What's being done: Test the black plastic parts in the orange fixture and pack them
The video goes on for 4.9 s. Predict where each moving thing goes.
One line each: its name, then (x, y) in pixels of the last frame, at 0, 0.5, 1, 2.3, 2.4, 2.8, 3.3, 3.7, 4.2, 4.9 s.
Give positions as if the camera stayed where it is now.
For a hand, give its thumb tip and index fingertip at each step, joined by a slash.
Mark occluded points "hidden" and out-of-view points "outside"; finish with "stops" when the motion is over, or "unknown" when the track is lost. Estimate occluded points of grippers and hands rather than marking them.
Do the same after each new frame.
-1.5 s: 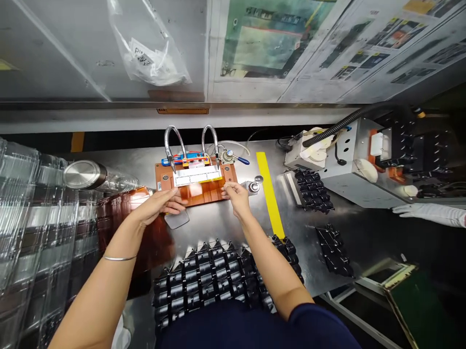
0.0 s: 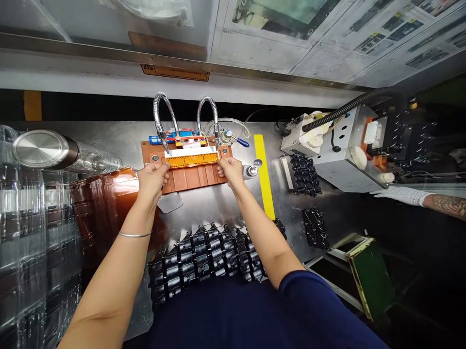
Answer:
amber film strip: (193, 160) (191, 160) (191, 160) (193, 171) (193, 171) hidden hidden hidden hidden hidden
long black plastic part: hidden hidden hidden (272, 216) (225, 209) (192, 166) (193, 162) (199, 194) (190, 347) hidden
blue valve lever: (242, 142) (242, 142) (242, 142) (242, 142) (242, 142) (242, 142) (245, 133) stops
left hand: (169, 164)/(164, 170) (169, 164)/(163, 170) (170, 164)/(164, 169) (167, 215)/(166, 207) (177, 216)/(177, 203) (182, 180)/(186, 174) (183, 174)/(182, 167) (185, 203)/(166, 190) (155, 343)/outside unknown
right hand: (218, 161)/(221, 164) (218, 161)/(221, 164) (218, 161)/(220, 164) (270, 225)/(269, 212) (236, 213)/(231, 200) (208, 173)/(204, 167) (243, 138)/(240, 136) (223, 189)/(224, 170) outside/(168, 341) (138, 259)/(128, 246)

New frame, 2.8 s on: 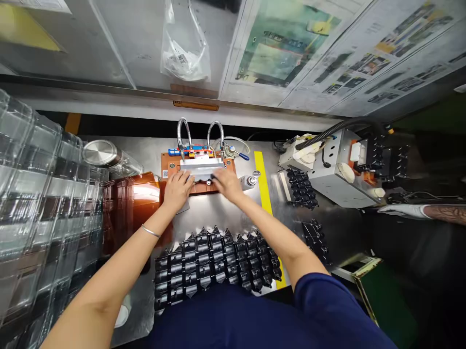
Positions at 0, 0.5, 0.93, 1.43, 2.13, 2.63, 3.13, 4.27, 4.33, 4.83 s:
amber film backing sheet: (134, 207) (134, 207) (134, 207) (134, 207) (138, 211) (129, 224) (119, 234) (86, 252) (82, 258) (125, 232)
amber film strip: hidden hidden hidden hidden hidden hidden (158, 253) (136, 272) (135, 272) (200, 230)
long black plastic part: (202, 173) (203, 169) (206, 194) (199, 290) hidden hidden hidden hidden hidden hidden
left hand: (193, 184)/(196, 180) (193, 179)/(193, 174) (194, 204)/(179, 192) (168, 302)/(184, 299) unknown
right hand: (214, 180)/(211, 175) (244, 153)/(242, 152) (226, 193)/(227, 178) (187, 327)/(175, 312) (149, 253)/(141, 240) (137, 285)/(134, 270) (115, 296)/(114, 288) (121, 315)/(137, 290) (123, 315)/(137, 296) (218, 226)/(222, 225)

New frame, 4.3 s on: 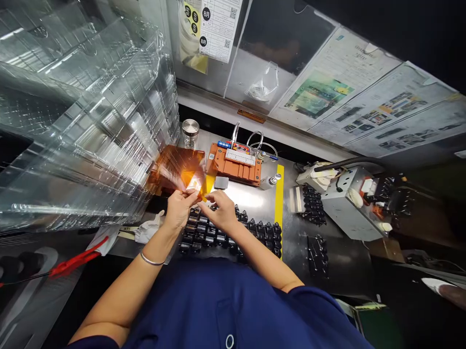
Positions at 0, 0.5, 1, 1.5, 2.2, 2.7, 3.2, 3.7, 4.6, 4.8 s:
amber film backing sheet: (179, 172) (195, 172) (188, 173) stops
amber film strip: (210, 184) (242, 185) (281, 201) (283, 193) (247, 163) (244, 157) (243, 158) (243, 158) (243, 158) hidden
left hand: (202, 192)/(193, 191) (193, 195)/(188, 193) (183, 179)/(179, 175) (276, 158)/(277, 161) (237, 160)/(230, 163) (233, 156)/(227, 155) (232, 156)/(227, 155) (225, 158)/(225, 158) (235, 172)/(235, 170) (235, 166)/(235, 164)
right hand: (201, 201)/(204, 200) (257, 183)/(256, 188) (289, 206)/(284, 209) (293, 199)/(287, 200) (260, 165)/(259, 169) (255, 162)/(257, 165) (255, 164)/(258, 165) (273, 186)/(273, 190) (241, 175)/(237, 170) (248, 170)/(248, 165)

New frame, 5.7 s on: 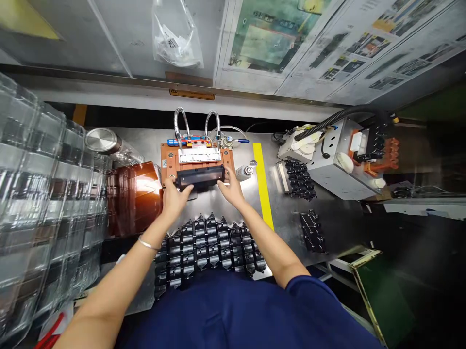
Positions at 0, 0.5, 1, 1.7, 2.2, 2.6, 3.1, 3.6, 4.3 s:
amber film backing sheet: (135, 198) (135, 198) (139, 195) (137, 199) (124, 205) (125, 205) (135, 197) stops
amber film strip: hidden hidden hidden hidden hidden hidden (202, 200) (235, 205) (211, 166)
long black plastic part: (200, 177) (191, 241) hidden hidden hidden hidden hidden hidden hidden
left hand: (189, 185)/(176, 176) (159, 270)/(176, 266) unknown
right hand: (219, 181)/(222, 166) (174, 294)/(166, 280) (148, 234)/(143, 216) (148, 245)/(144, 237) (128, 248)/(125, 250) (128, 243)/(131, 246) (221, 194)/(224, 196) (247, 207)/(242, 207) (228, 164)/(228, 166)

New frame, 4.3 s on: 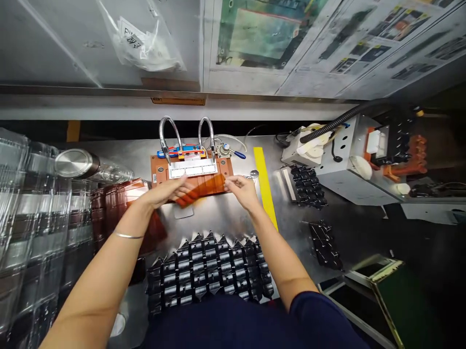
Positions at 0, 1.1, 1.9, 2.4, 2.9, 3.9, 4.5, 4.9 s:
amber film strip: (204, 186) (194, 171) (192, 174) (192, 174) hidden hidden hidden hidden
long black plastic part: hidden hidden (263, 272) (211, 204) (196, 171) (199, 224) hidden hidden
left hand: (193, 175)/(197, 190) (176, 175)/(167, 177) (160, 204)/(161, 207) (175, 215)/(176, 207) (182, 185)/(187, 179) (175, 246)/(169, 237) unknown
right hand: (224, 182)/(224, 183) (216, 172)/(219, 175) (260, 271)/(266, 257) (226, 219)/(221, 208) (227, 163)/(230, 159) (222, 225)/(214, 214) (159, 323)/(153, 301) (139, 274)/(128, 249)

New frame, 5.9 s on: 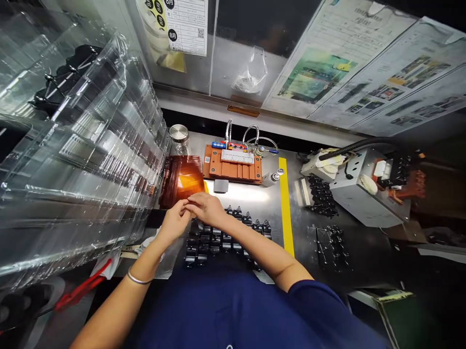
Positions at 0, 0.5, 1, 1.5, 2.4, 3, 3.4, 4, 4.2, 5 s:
amber film backing sheet: (183, 181) (181, 182) (188, 191) (186, 181) (181, 180) stops
amber film strip: hidden hidden (220, 187) (273, 192) (251, 163) (241, 156) stops
left hand: (192, 208)/(192, 203) (191, 212)/(198, 211) (172, 193)/(175, 196) (197, 175)/(194, 169) (245, 158)/(241, 169) (224, 158)/(222, 160) (224, 157)/(222, 159) (224, 157)/(222, 158) (225, 157)/(223, 158) (219, 164)/(218, 166)
right hand: (187, 207)/(184, 201) (192, 209)/(188, 210) (235, 189)/(237, 191) (277, 204)/(274, 206) (263, 166)/(263, 169) (255, 164)/(256, 165) (254, 164)/(256, 165) (254, 163)/(256, 165) (254, 164)/(256, 165) (271, 245)/(269, 244)

